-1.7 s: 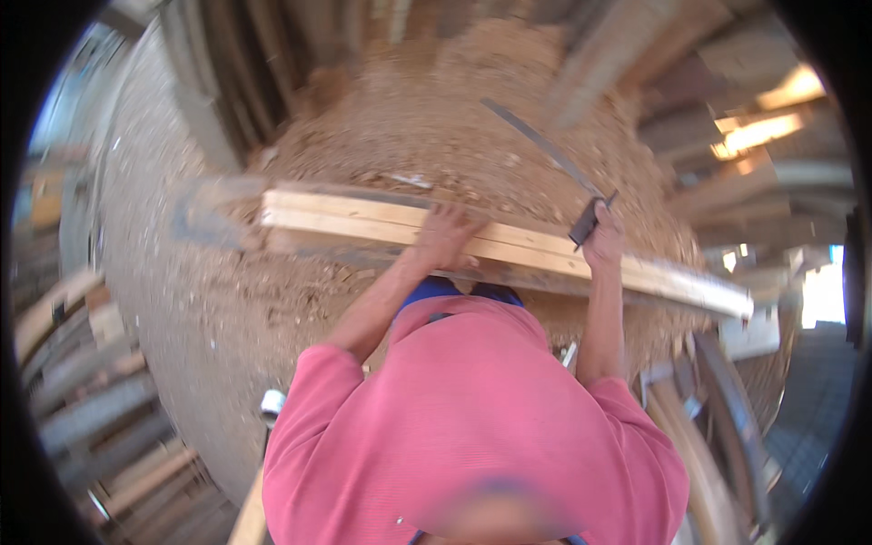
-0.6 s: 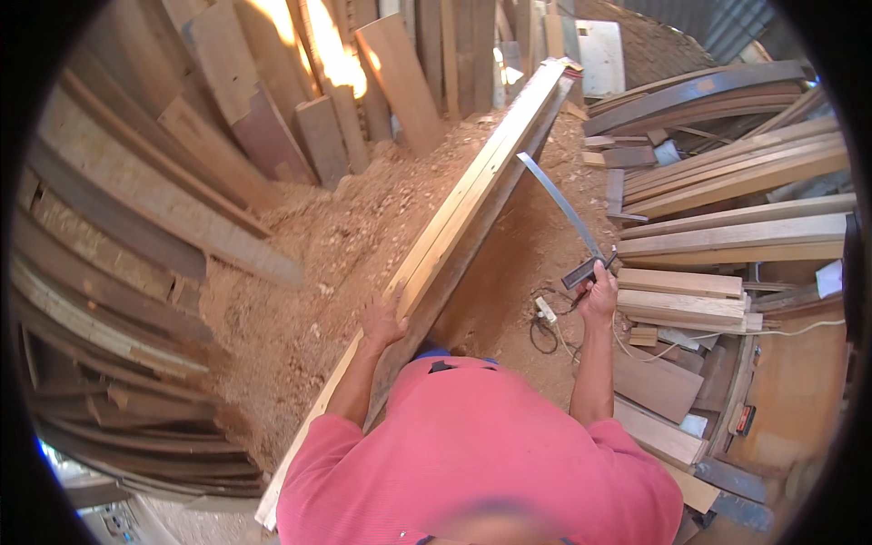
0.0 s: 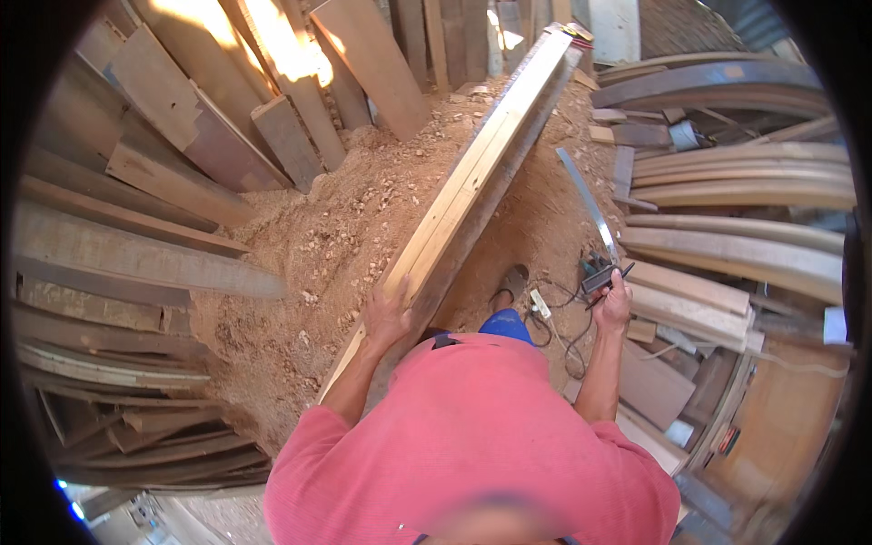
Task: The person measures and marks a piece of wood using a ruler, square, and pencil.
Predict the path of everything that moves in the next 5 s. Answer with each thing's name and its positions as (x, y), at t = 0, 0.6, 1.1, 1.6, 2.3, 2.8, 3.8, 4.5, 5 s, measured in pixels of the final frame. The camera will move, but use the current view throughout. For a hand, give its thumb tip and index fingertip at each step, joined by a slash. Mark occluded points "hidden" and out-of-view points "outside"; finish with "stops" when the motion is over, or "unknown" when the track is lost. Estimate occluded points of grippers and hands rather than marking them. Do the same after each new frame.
steel try square with black handle: (595, 218) (477, 97) (407, 145) (458, 194) (471, 224) (471, 226) stops
black pencil: (612, 285) (533, 105) (446, 100) (427, 158) (422, 187) stops
left hand: (408, 313)/(403, 276) (426, 287)/(392, 273) (480, 211)/(443, 197) (498, 144)/(467, 144) (453, 157)/(429, 189) (454, 162)/(432, 192) stops
right hand: (616, 269)/(610, 276) (528, 114)/(520, 109) (449, 114)/(447, 116) (434, 159)/(429, 159) (434, 193)/(435, 196) (435, 193)/(436, 200) stops

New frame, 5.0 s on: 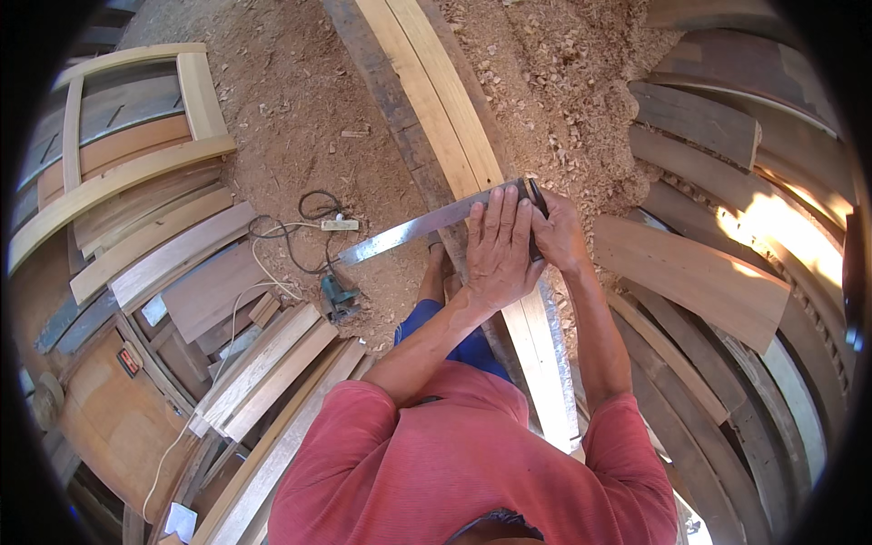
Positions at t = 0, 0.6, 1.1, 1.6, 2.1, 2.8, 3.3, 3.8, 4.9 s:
black pencil: (540, 198) (539, 198) (541, 198) (595, 195) (526, 187) (536, 181) (507, 184) (536, 192) (562, 181)
left hand: (541, 260)/(523, 203) (543, 259)/(522, 202) (543, 260)/(524, 202) (542, 262)/(544, 228) (543, 259)/(544, 225) (546, 257)/(544, 225) (543, 258)/(542, 224) (543, 260)/(541, 225) (542, 266)/(544, 234)
right hand: (524, 206)/(513, 195) (524, 203)/(514, 195) (527, 206)/(517, 196) (578, 193)/(577, 185) (518, 191)/(514, 184) (529, 185)/(528, 178) (498, 188)/(496, 183) (528, 202)/(526, 201) (556, 185)/(553, 183)

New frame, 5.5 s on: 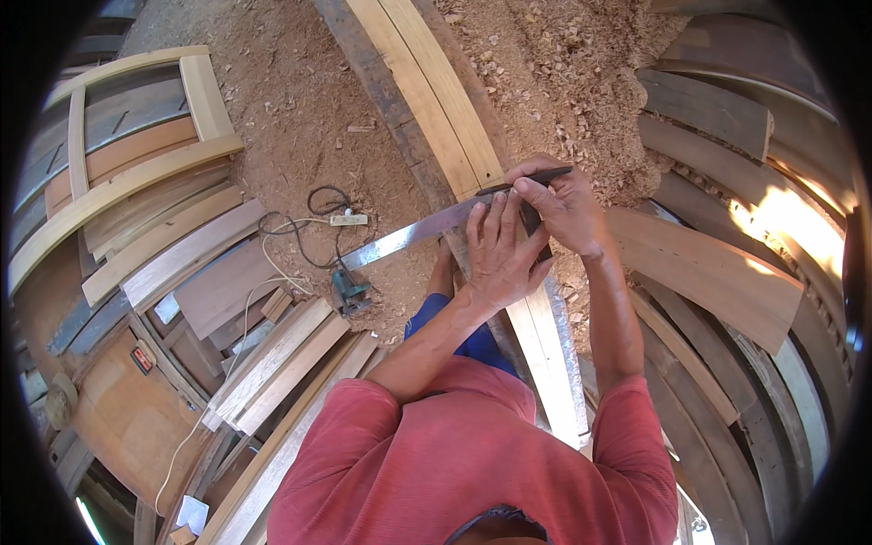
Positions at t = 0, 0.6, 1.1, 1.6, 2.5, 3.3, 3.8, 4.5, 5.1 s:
steel try square with black handle: (447, 219) (449, 219) (450, 225) (452, 227) (465, 257) stops
black pencil: (526, 180) (544, 175) (515, 189) (537, 205) (551, 237) (550, 230) (549, 232) (582, 221) (564, 218)
left hand: (546, 259)/(548, 227) (546, 260)/(549, 227) (548, 266)/(546, 234) (548, 269)/(543, 232) (556, 296)/(557, 264) (557, 291)/(558, 254) (556, 292)/(557, 254) stops
right hand: (520, 182)/(513, 181) (534, 182)/(532, 176) (508, 193)/(505, 188) (531, 214)/(527, 211) (544, 248)/(539, 242) (542, 242)/(538, 236) (543, 241)/(539, 238) (569, 222)/(567, 215) (550, 220)/(548, 215)

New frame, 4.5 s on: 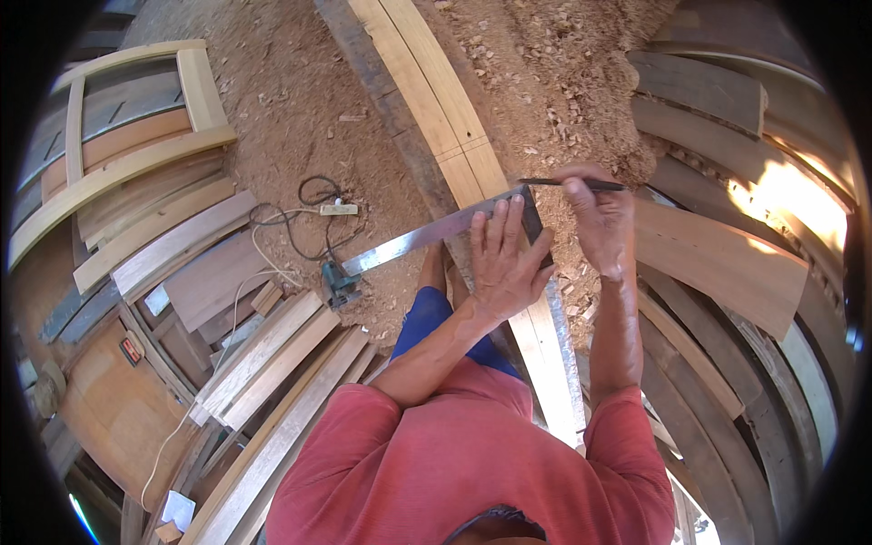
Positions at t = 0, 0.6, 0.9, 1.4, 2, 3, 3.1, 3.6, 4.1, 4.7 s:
steel try square with black handle: (451, 225) (451, 225) (449, 226) (450, 224) (450, 232) (449, 232) (450, 232) (449, 232) (451, 231) (529, 174)
black pencil: (572, 184) (552, 179) (497, 202) (542, 193) (543, 209) (591, 194) (581, 197) (537, 197) (560, 183) (606, 218)
right hand: (558, 184)/(556, 179) (537, 181)/(535, 176) (495, 203)/(494, 199) (540, 198)/(540, 194) (532, 220)/(525, 215) (575, 191)/(570, 188) (569, 196)/(563, 191) (528, 202)/(525, 194) (544, 188)/(543, 180) (594, 216)/(586, 222)

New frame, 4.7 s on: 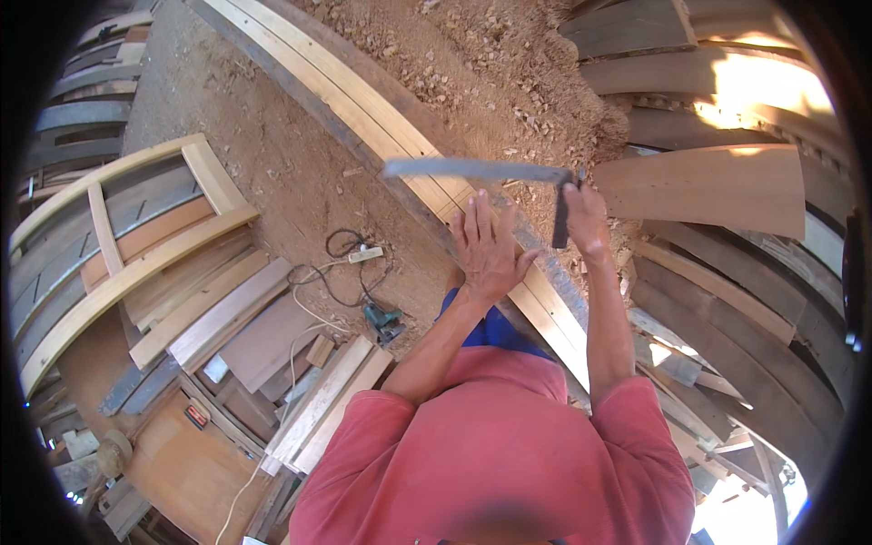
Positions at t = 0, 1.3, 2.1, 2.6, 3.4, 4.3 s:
steel try square with black handle: (497, 170) (604, 391) (629, 385) stops
black pencil: (579, 184) (559, 420) (587, 415) (588, 416) (589, 417) (622, 432)
left hand: (537, 246)/(513, 214) (551, 344)/(582, 355) (585, 405)/(608, 415) stops
right hand: (567, 186)/(565, 195) (566, 409)/(564, 409) (592, 405)/(593, 401) (593, 407)/(594, 403) (594, 408)/(597, 403) (623, 432)/(625, 426)

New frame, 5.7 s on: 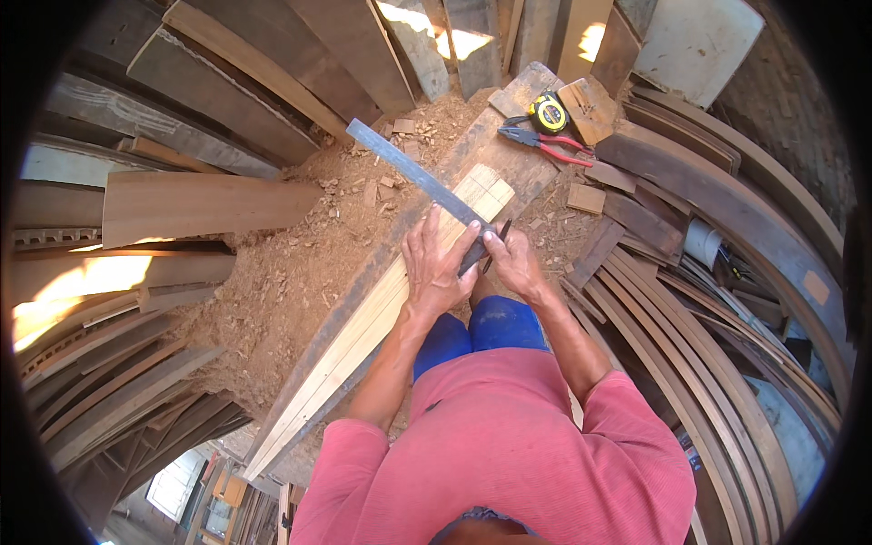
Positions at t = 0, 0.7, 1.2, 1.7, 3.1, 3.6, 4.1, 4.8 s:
steel try square with black handle: (431, 185) (433, 185) (433, 183) (432, 183) (432, 181) (418, 242) (385, 247) (387, 245)
black pencil: (499, 241) (507, 237) (507, 236) (517, 230) (505, 232) (478, 281) (451, 292) (453, 294)
left hand: (469, 266)/(479, 225) (474, 266)/(480, 225) (477, 263)/(480, 225) (476, 266)/(482, 224) (478, 263)/(475, 218) (392, 302)/(374, 276) (427, 315)/(423, 286) (427, 315)/(427, 286)
right hand: (486, 234)/(478, 238) (487, 233)/(481, 239) (489, 233)/(483, 240) (501, 228)/(495, 230) (486, 232)/(480, 235) (463, 289)/(463, 291) (432, 294)/(432, 291) (431, 296)/(433, 291)

